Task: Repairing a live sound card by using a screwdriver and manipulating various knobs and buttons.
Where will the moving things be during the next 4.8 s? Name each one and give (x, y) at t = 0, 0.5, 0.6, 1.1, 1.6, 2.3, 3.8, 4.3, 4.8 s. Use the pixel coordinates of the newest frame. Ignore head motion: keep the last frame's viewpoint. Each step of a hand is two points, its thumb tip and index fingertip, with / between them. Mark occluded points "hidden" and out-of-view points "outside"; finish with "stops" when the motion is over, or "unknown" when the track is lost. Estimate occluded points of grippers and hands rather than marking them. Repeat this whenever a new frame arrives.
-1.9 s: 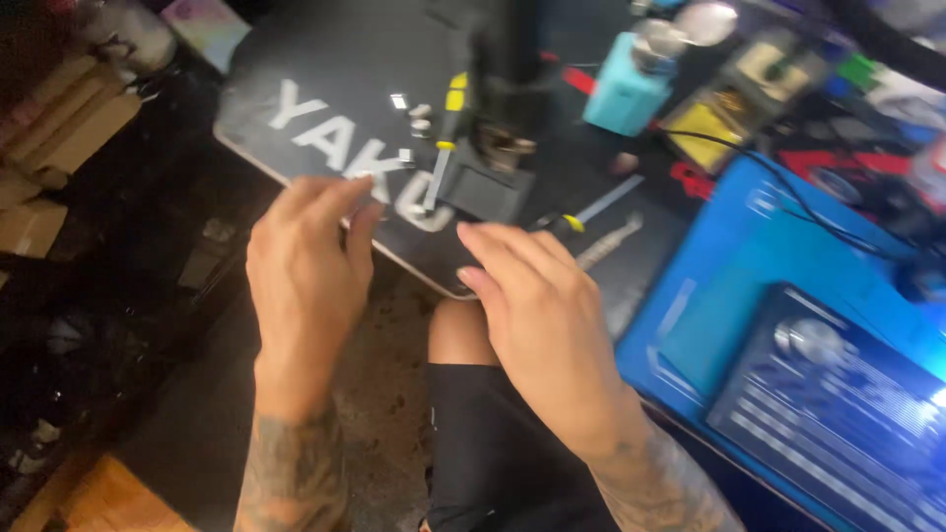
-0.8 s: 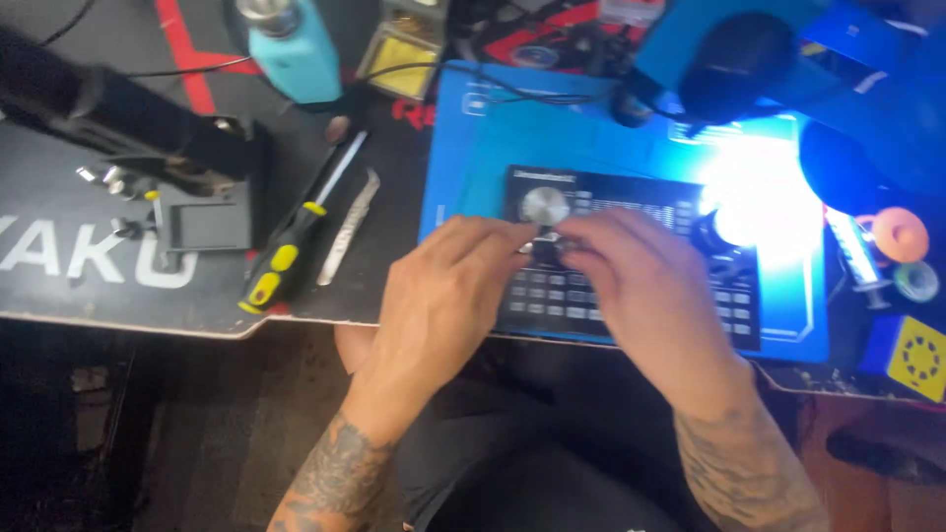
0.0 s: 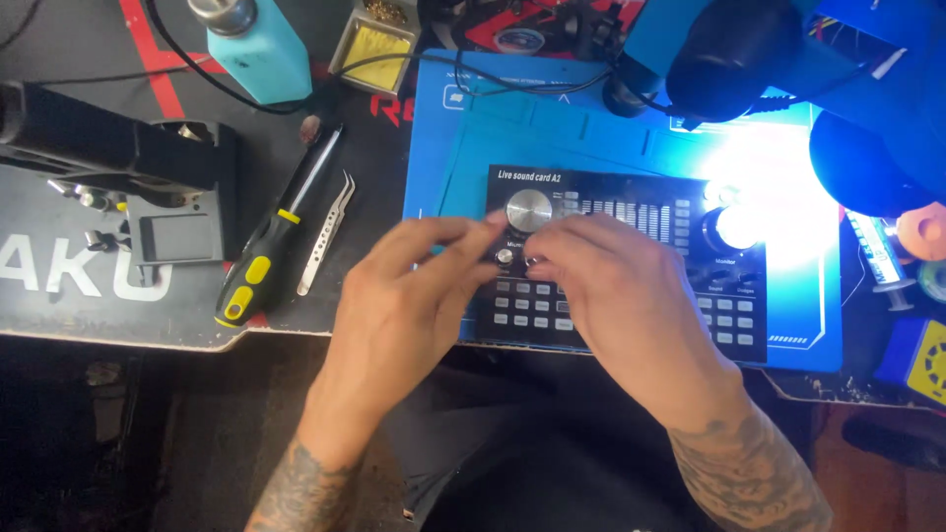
small silver knob: (59, 186) (59, 186) (59, 186) (59, 186) (59, 186) hidden hidden (621, 286) (657, 270)
small silver knob: (25, 263) (25, 263) (25, 263) (25, 263) (25, 263) hidden (170, 292) (731, 297) (703, 271)
left hand: (492, 275)/(505, 227) (495, 260)/(494, 215) (496, 261)/(493, 212) (460, 269)/(452, 217) outside (26, 245)/(8, 233) (179, 300)/(172, 277) (642, 302)/(628, 291) (698, 288)/(682, 257)
right hand: (549, 271)/(534, 245) (551, 265)/(531, 249) (546, 266)/(529, 254) (514, 281)/(510, 264) (47, 324)/outside (98, 286)/(75, 274) (214, 337)/(162, 278) (738, 304)/(743, 285) (753, 310)/(724, 259)

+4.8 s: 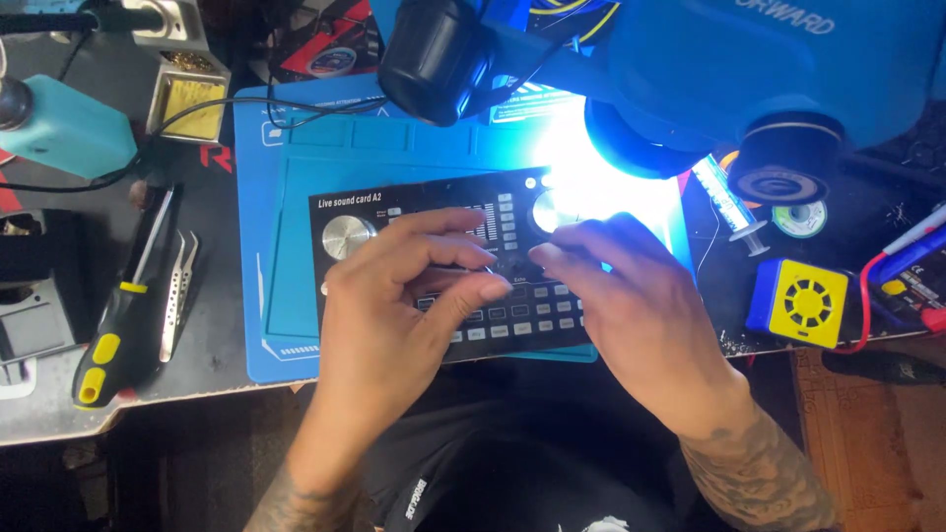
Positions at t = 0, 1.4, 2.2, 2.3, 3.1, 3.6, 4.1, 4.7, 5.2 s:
small silver knob: (494, 267) hidden hidden hidden hidden hidden (520, 265) stops
small silver knob: outside outside outside outside (16, 275) (186, 268) (404, 259) (406, 267) (415, 268)
small silver knob: outside outside outside outside (144, 320) (269, 342) (629, 247) (609, 246) (591, 246)
left hand: (501, 284)/(484, 257) (523, 295)/(512, 288) outside outside outside (167, 391)/(125, 366) (370, 304)/(395, 255) (387, 309)/(400, 266) (403, 302)/(407, 286)
right hand: (591, 288)/(544, 246) (599, 266)/(575, 245) (149, 381)/(127, 359) (107, 396)/(87, 374) outside (162, 392)/(125, 325) (631, 260)/(629, 238) (550, 279)/(529, 248) (589, 238)/(587, 212)

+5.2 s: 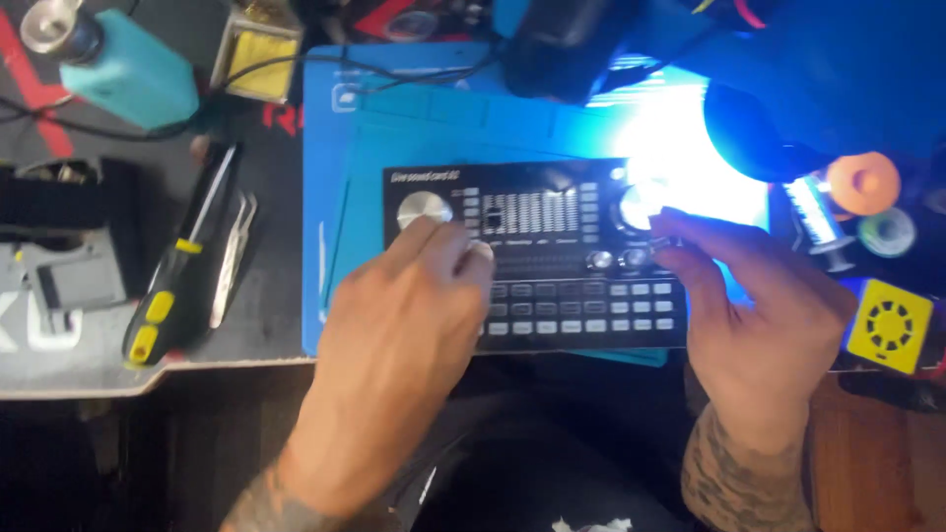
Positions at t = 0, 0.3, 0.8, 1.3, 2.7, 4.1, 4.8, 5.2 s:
black live sound card: (535, 256) (535, 250) (522, 251) (525, 235) (525, 235) (518, 250) stops
small silver knob: (479, 254) hidden hidden hidden (338, 267) hidden hidden hidden
left hand: (464, 290)/(469, 273) (613, 288)/(628, 238) (619, 284)/(617, 236) (316, 317)/(312, 296) (285, 389)/(274, 359) (493, 217)/(514, 205) (500, 215)/(505, 199) (499, 208)/(499, 199)
right hand: (672, 235)/(678, 206) (674, 253)/(668, 222) (679, 259)/(649, 241) (347, 342)/(292, 284) (288, 372)/(235, 358) (568, 201)/(564, 173) (579, 202)/(576, 174) (577, 202)/(576, 172)

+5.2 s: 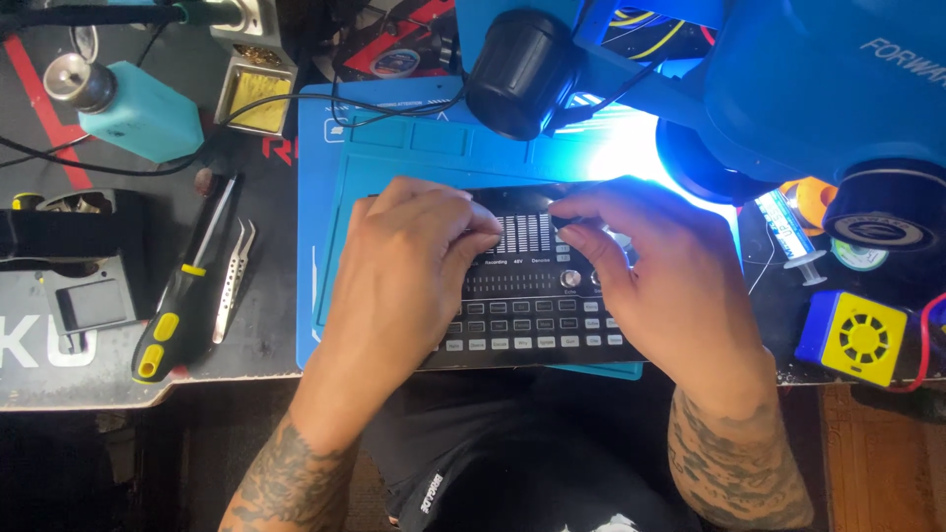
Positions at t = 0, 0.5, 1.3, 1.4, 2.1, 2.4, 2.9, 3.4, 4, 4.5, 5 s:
black slider cap: hidden hidden hidden hidden hidden hidden hidden hidden (535, 208) (543, 196) (550, 195)
left hand: (488, 237)/(487, 228) (487, 220)/(484, 212) (465, 262)/(494, 239) (483, 256)/(502, 230) (487, 256)/(499, 241) (506, 247)/(515, 238) (469, 233)/(489, 210) (485, 253)/(482, 251) (515, 237)/(530, 203) (507, 226)/(518, 201) (511, 229)/(535, 200)
right hand: (563, 230)/(563, 199) (565, 231)/(562, 204) (564, 232)/(564, 201) (564, 233)/(563, 203) (563, 235)/(563, 205) (562, 237)/(559, 206) (566, 240)/(563, 212) (568, 226)/(569, 196) (542, 228)/(551, 182) (561, 221)/(560, 190) (563, 224)/(565, 196)

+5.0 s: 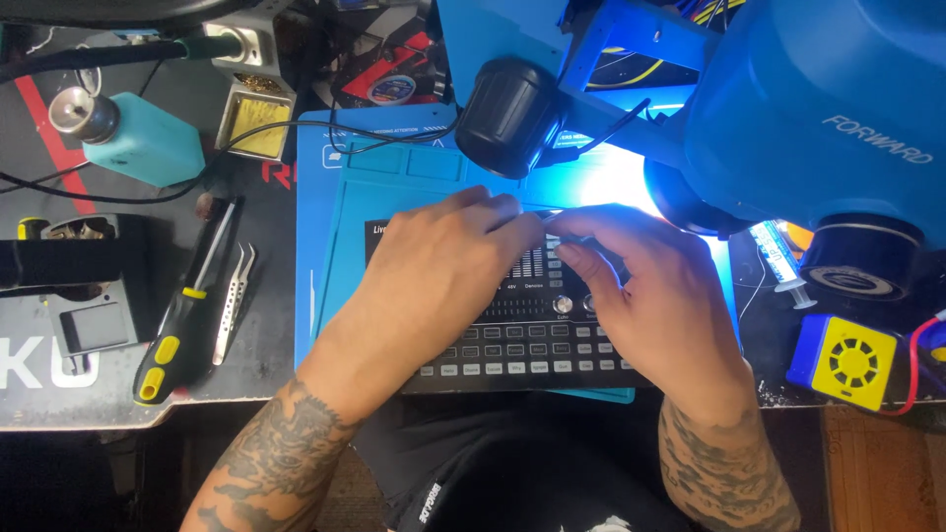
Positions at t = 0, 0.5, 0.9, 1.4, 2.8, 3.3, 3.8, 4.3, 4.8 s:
left hand: (503, 254)/(526, 225) (477, 251)/(507, 225) (493, 256)/(506, 242) (497, 256)/(510, 239) (501, 261)/(517, 235) (506, 241)/(508, 235) (488, 249)/(509, 233) (495, 251)/(503, 242) (491, 230)/(509, 226)
right hand: (555, 249)/(557, 220) (576, 261)/(572, 232) (634, 305)/(637, 254) (628, 305)/(631, 250) (625, 305)/(628, 251) (625, 308)/(628, 250) stops

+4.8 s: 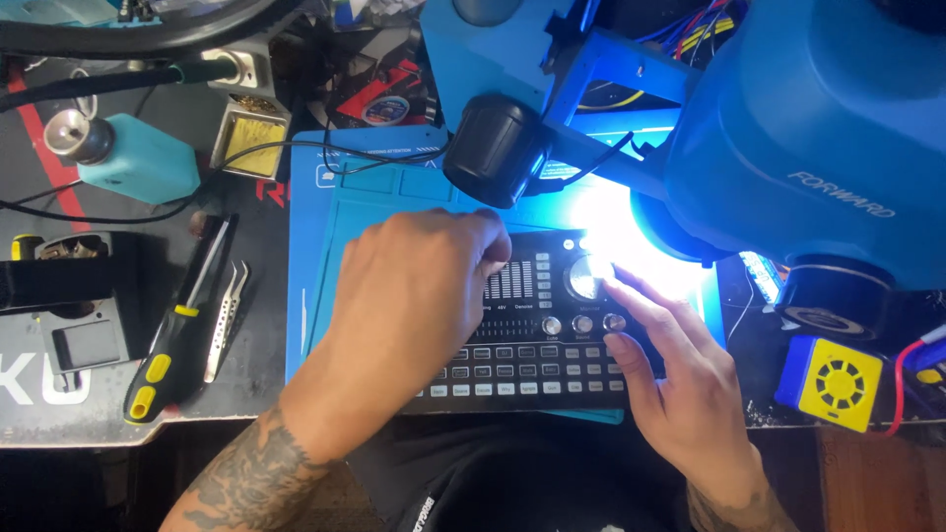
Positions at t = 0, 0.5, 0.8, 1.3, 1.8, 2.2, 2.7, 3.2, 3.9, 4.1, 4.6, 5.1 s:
black live sound card: (495, 322) (497, 323) (495, 323) (494, 322) (491, 331) (465, 329) (472, 330) (483, 319) (457, 335) (471, 322) stops
left hand: (478, 255)/(496, 252) (477, 263)/(497, 260) (472, 260)/(494, 259) (488, 255)/(488, 256) (366, 354)/(346, 296) (403, 437)/(300, 322) (397, 414)/(330, 336) (398, 402)/(360, 337) (330, 410)/(323, 350) (337, 335)/(315, 306) (396, 306)/(379, 264) (417, 303)/(431, 299)
right hand: (607, 335)/(612, 279) (608, 335)/(613, 278) (607, 336)/(611, 278) (605, 330)/(609, 278) (579, 385)/(628, 280) (552, 435)/(626, 310) (598, 423)/(613, 316) (595, 435)/(591, 344) (556, 439)/(604, 312) (558, 373)/(562, 317) (569, 287)/(564, 246) (503, 304)/(483, 274)

